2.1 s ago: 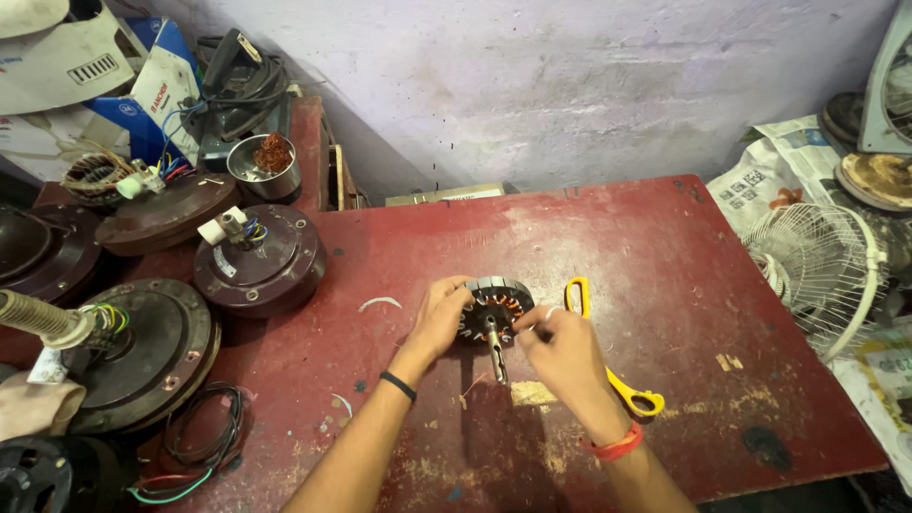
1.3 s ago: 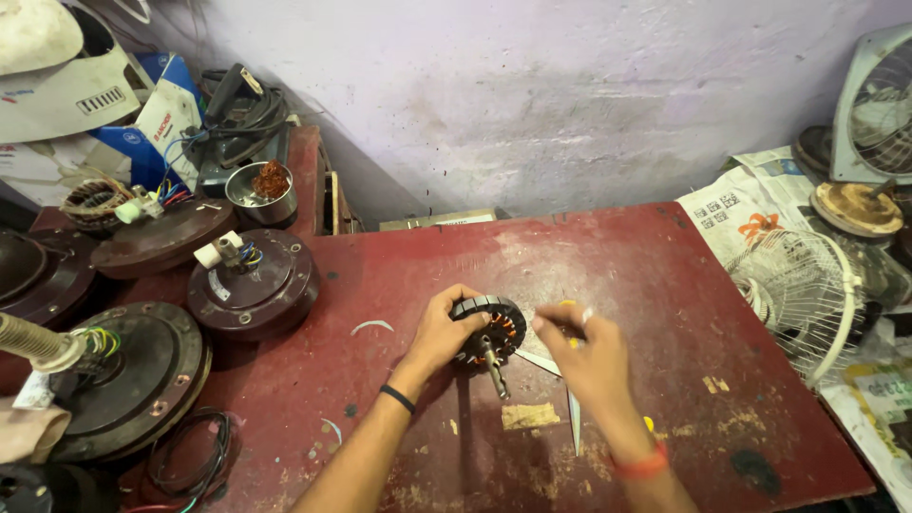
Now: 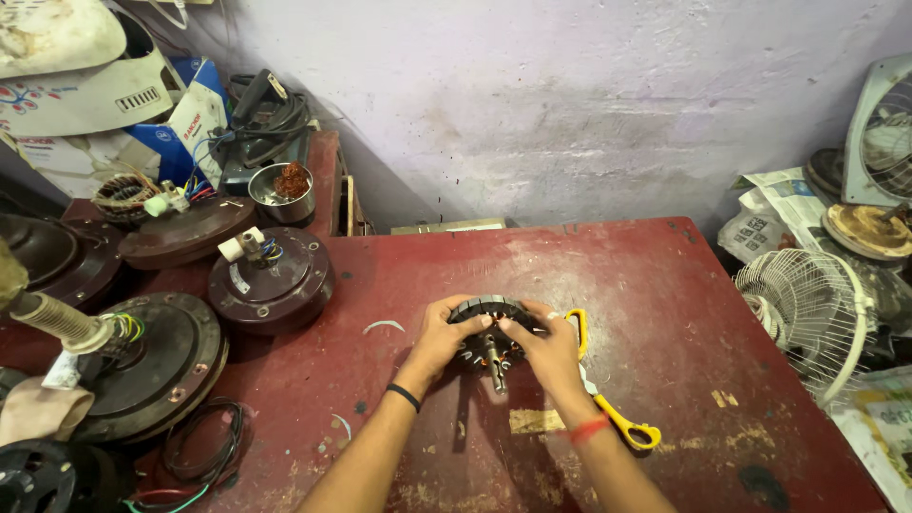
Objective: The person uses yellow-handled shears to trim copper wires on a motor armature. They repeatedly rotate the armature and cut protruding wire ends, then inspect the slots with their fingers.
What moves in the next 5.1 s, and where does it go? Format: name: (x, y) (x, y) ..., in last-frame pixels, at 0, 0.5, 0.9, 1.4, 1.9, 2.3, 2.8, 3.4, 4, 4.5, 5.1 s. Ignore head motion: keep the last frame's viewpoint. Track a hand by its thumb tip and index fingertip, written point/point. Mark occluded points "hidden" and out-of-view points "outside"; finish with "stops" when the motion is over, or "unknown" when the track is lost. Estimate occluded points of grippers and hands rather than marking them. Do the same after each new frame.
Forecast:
round motor armature with shaft and copper windings: (493, 331) (460, 321) (450, 315) (453, 306) stops
yellow-handled shears: (583, 380) (583, 380) (551, 354) (561, 347) (578, 354) (557, 304) (500, 227) (505, 241) (492, 239) (485, 235) (486, 233)
left hand: (485, 319)/(486, 307) (441, 297)/(447, 289) (425, 294)/(433, 285) (431, 284)/(438, 275) (428, 279)/(436, 272) (430, 283)/(439, 275) (425, 281)/(435, 275) (435, 276)/(440, 270) stops
right hand: (511, 323)/(518, 310) (519, 373)/(526, 372) (513, 356)/(528, 338) (519, 365)/(528, 365) (564, 392)/(597, 373) (566, 340)/(560, 341) (471, 240)/(465, 241) (473, 256)/(467, 259) (461, 261)/(458, 268) (459, 257)/(455, 264) (459, 255)/(459, 260)

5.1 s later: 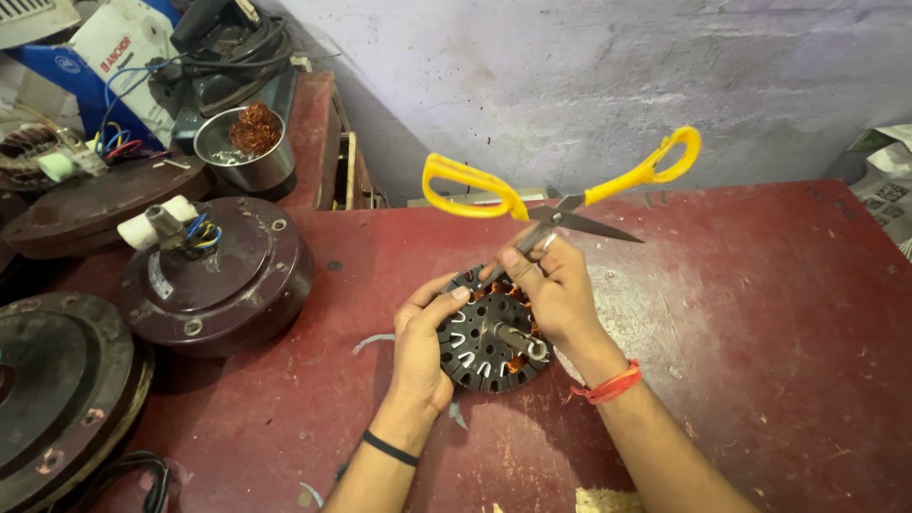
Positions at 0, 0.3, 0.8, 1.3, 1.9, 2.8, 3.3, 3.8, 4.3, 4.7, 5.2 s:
yellow-handled shears: (554, 217) (500, 223) (572, 205) (526, 249) (548, 238) (558, 204) (528, 218) (553, 234) (581, 207) (550, 230) (539, 231)
right hand: (503, 251)/(502, 259) (485, 271)/(483, 252) (516, 247)/(508, 247) (493, 279)/(489, 273) (500, 269)/(503, 259) (512, 248)/(509, 261) (502, 260)/(500, 264) (506, 268)/(498, 270) (529, 247)/(526, 259) (515, 262)/(509, 263) (510, 266)/(499, 261)

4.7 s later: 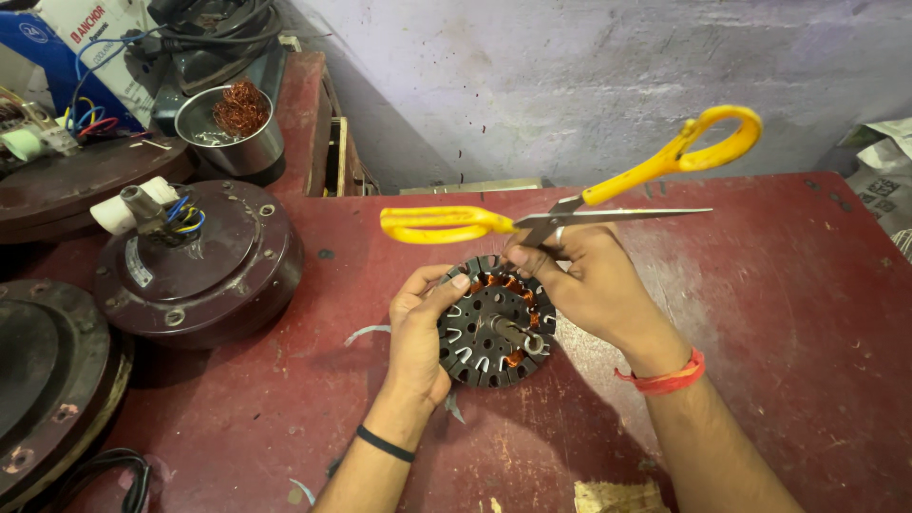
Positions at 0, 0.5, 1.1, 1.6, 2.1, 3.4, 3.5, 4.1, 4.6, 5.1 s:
yellow-handled shears: (553, 219) (542, 220) (559, 212) (556, 221) (571, 213) (548, 221) (565, 207) (542, 229) (555, 216) (558, 220)
right hand: (516, 252)/(510, 253) (511, 256)/(500, 251) (509, 248)/(504, 252) (506, 256)/(502, 257) (515, 245)/(509, 254) (509, 255)/(503, 252) (513, 244)/(512, 252) (494, 263)/(490, 268) (501, 254)/(494, 265) (501, 254)/(497, 264)

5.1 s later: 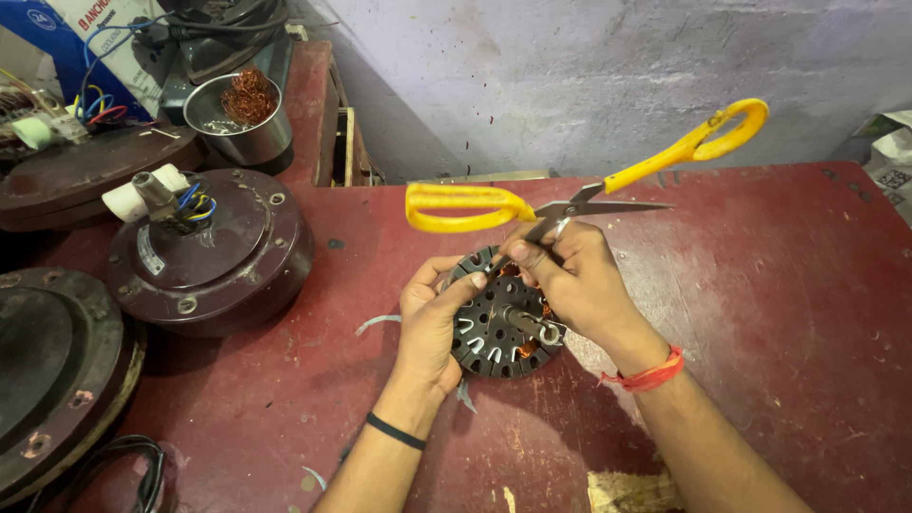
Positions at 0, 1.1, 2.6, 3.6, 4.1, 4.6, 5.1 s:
round motor armature with shaft and copper windings: (504, 312) (508, 314) (505, 315) (506, 317) (517, 311) (518, 306) (493, 340)
yellow-handled shears: (570, 209) (592, 217) (590, 239) (603, 201) (619, 177) (672, 187) (615, 174)
left hand: (482, 279)/(473, 263) (482, 275)/(474, 263) (475, 273)/(476, 263) (461, 267)/(483, 263) (510, 305)/(509, 258) (506, 310)/(503, 260) (453, 314)/(479, 283)
right hand: (512, 244)/(508, 255) (528, 245)/(516, 248) (525, 247)/(518, 256) (535, 233)/(526, 241) (556, 218)/(551, 232) (605, 197)/(580, 209) (557, 222)/(540, 244)

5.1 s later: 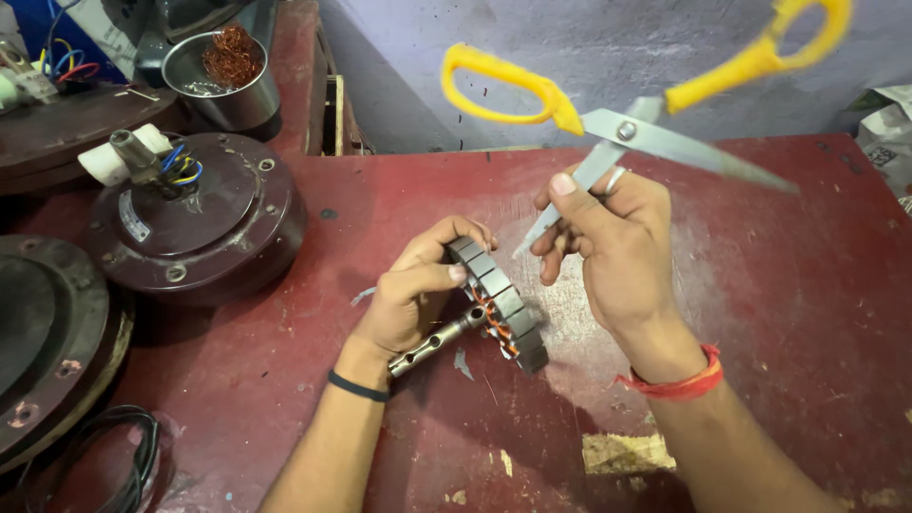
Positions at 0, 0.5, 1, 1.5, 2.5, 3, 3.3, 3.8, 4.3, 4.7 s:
round motor armature with shaft and copper windings: (494, 305) (466, 321) (467, 327) (465, 327) (465, 331) (460, 325) (463, 330) (459, 328) (456, 328) (464, 326)
yellow-handled shears: (626, 131) (567, 195) (554, 190) (539, 197) (543, 206) (491, 279) (547, 206) (544, 222) (558, 243) (594, 225)
left hand: (454, 278)/(480, 248) (407, 293)/(438, 255) (408, 310)/(445, 258) (410, 312)/(449, 263) (429, 343)/(449, 268) (426, 333)/(453, 265) (419, 342)/(447, 268) (416, 343)/(443, 267) (420, 339)/(443, 263) (428, 337)/(442, 267)
right hand: (563, 182)/(545, 206) (499, 237)/(485, 254) (502, 237)/(486, 258) (484, 244)/(476, 265) (491, 256)/(481, 274) (462, 298)/(458, 277) (494, 248)/(482, 273) (484, 266)/(480, 274) (494, 271)/(482, 286) (541, 245)/(523, 267)

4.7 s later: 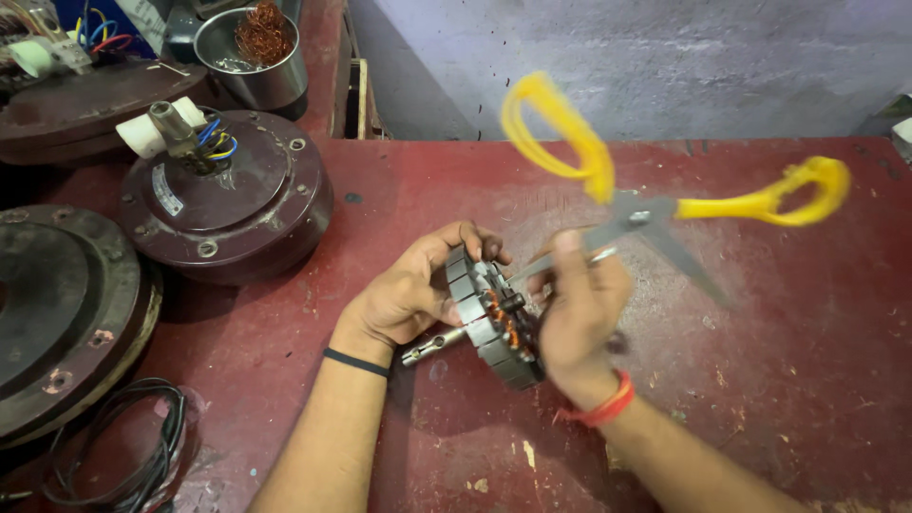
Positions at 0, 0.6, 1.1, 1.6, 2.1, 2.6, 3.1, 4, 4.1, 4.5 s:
round motor armature with shaft and copper windings: (494, 315) (547, 264) (555, 254) (545, 245) (547, 243) (567, 246) (563, 245) (597, 259) (598, 259) (592, 264)
yellow-handled shears: (637, 218) (674, 186) (642, 208) stops
left hand: (458, 323)/(474, 255) (551, 270)/(511, 240) (546, 244)/(552, 229) (537, 233)/(535, 235) (543, 231)/(541, 214) (549, 266)/(587, 247) (549, 232)/(563, 198) (591, 270)/(620, 221) (592, 268)/(617, 219) (597, 271)/(607, 220)
right hand: (574, 238)/(554, 259) (624, 205)/(615, 209) (640, 219)/(651, 213) (571, 267)/(572, 248) (576, 260)/(567, 251) (587, 294)/(609, 314) (611, 254)/(619, 235) (630, 256)/(661, 221) (627, 260)/(655, 226) (626, 255)/(651, 233)

